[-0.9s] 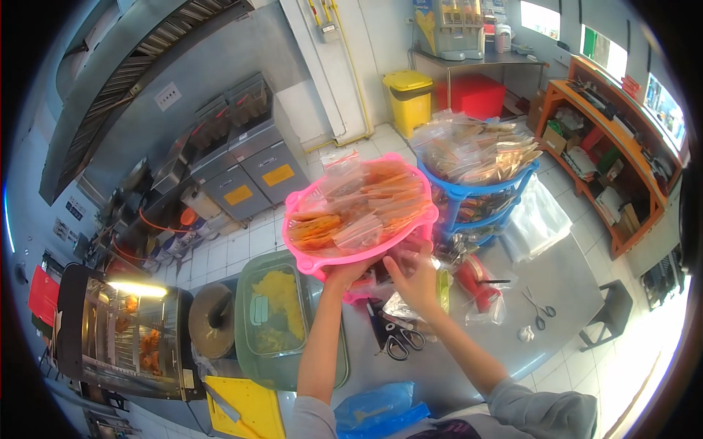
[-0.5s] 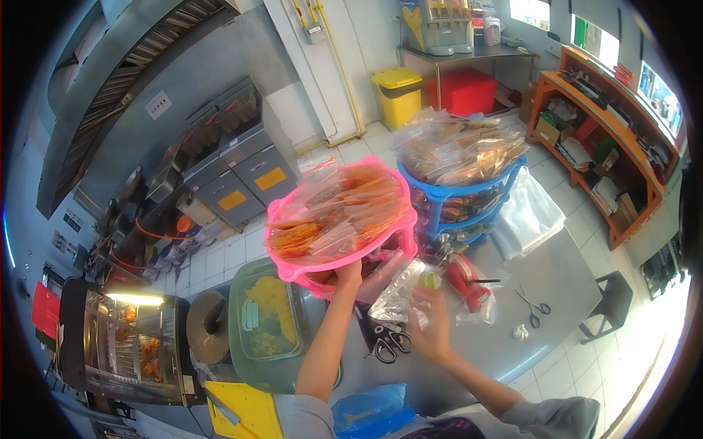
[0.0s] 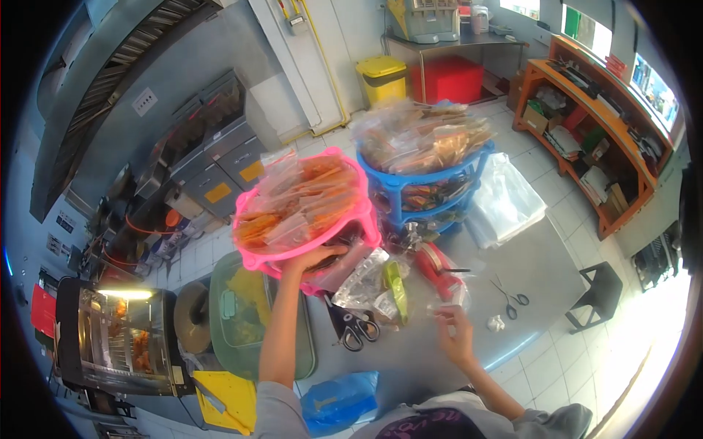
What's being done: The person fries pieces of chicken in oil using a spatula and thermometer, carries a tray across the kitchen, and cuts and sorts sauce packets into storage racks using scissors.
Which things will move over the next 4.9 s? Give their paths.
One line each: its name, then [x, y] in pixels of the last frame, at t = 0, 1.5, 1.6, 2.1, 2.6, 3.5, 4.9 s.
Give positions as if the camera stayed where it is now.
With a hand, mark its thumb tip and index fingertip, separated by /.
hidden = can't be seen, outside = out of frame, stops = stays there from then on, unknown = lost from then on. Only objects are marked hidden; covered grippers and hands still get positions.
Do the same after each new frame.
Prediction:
blue plastic zip bag: [341, 402] [341, 402] [341, 402] [341, 402] [332, 425] outside outside
small dark-handled scissors: [511, 299] [394, 322] [360, 325] [360, 325] hidden hidden hidden
crumpled white plastic scrap: [495, 323] hidden hidden hidden hidden hidden [117, 422]
left hand: [347, 241]/[338, 226] outside outside [309, 430]/[295, 423] outside outside outside
right hand: [443, 314]/[441, 307] [405, 332]/[408, 319] [370, 338]/[368, 321] [473, 328]/[475, 314] [448, 345]/[452, 327] [391, 269]/[401, 259] [121, 422]/[118, 417]

